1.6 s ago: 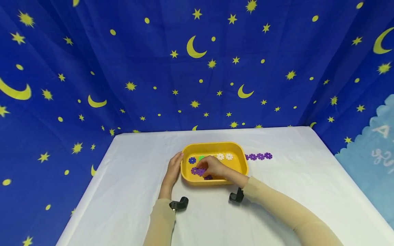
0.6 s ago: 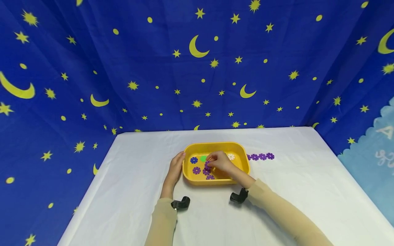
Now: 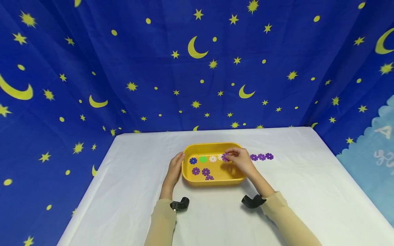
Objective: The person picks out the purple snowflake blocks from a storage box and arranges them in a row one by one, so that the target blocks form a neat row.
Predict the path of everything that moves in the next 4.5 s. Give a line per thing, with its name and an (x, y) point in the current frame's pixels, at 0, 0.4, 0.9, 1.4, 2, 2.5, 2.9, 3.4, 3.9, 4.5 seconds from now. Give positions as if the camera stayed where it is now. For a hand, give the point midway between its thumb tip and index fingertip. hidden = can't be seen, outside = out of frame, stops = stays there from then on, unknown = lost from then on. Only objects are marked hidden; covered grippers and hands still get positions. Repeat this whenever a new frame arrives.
purple snowflake block: (225, 157) (246, 147) (268, 148) (272, 152) (275, 154) stops
right hand: (224, 154) (246, 144) (268, 145) (273, 149) (276, 152) (279, 153) (274, 147) (247, 144) (227, 145) (209, 158)

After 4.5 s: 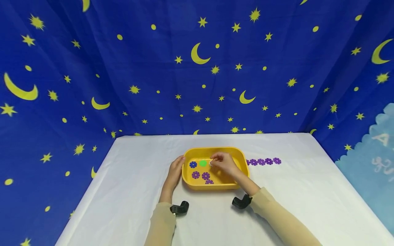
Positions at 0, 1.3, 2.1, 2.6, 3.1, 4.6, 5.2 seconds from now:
purple snowflake block: (206, 176) (206, 176) (208, 174) (209, 169) (213, 164) (267, 151) (284, 155)
right hand: (210, 161) (202, 176) (203, 174) (206, 167) (211, 161) (267, 148) (283, 151)

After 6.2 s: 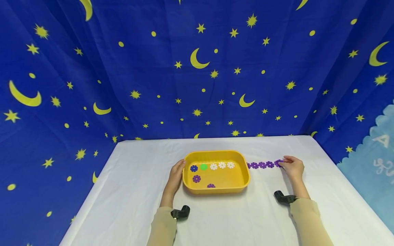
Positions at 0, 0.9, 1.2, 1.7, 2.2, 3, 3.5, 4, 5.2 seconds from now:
right hand: (282, 160) (283, 157) (273, 152) (251, 150) (226, 153) (197, 168) (194, 176) (193, 180) (194, 181)

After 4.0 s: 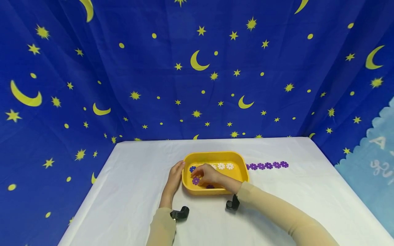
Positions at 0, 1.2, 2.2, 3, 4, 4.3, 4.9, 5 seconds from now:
purple snowflake block: (196, 181) (198, 180) (212, 166) (237, 157) (276, 151) (286, 153) (292, 161) (292, 162)
right hand: (193, 181) (193, 182) (209, 167) (234, 155) (277, 150) (287, 152) (293, 161) (293, 161)

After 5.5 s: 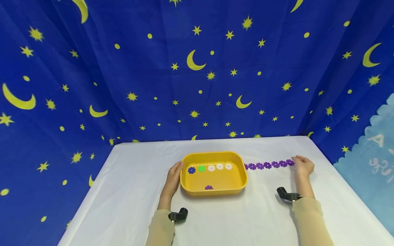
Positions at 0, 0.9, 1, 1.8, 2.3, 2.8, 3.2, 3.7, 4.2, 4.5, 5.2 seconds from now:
purple snowflake block: (209, 188) (209, 188) (209, 188) (209, 188) (207, 187) (208, 188) (210, 186) (215, 174) (229, 165) (239, 159) (275, 151)
right hand: (293, 157) (241, 151) (230, 155) (203, 180) (202, 188) (203, 187) (205, 184) (211, 170) (226, 161) (237, 155) (276, 148)

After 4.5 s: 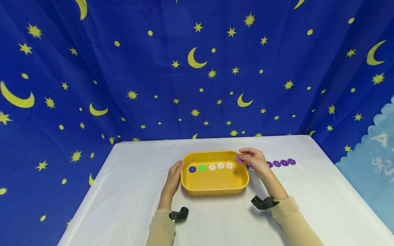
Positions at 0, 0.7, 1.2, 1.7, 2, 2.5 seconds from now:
purple snowflake block: (240, 159) (276, 151) (292, 152) (301, 160) stops
right hand: (238, 154) (278, 147) (294, 150) (303, 158) stops

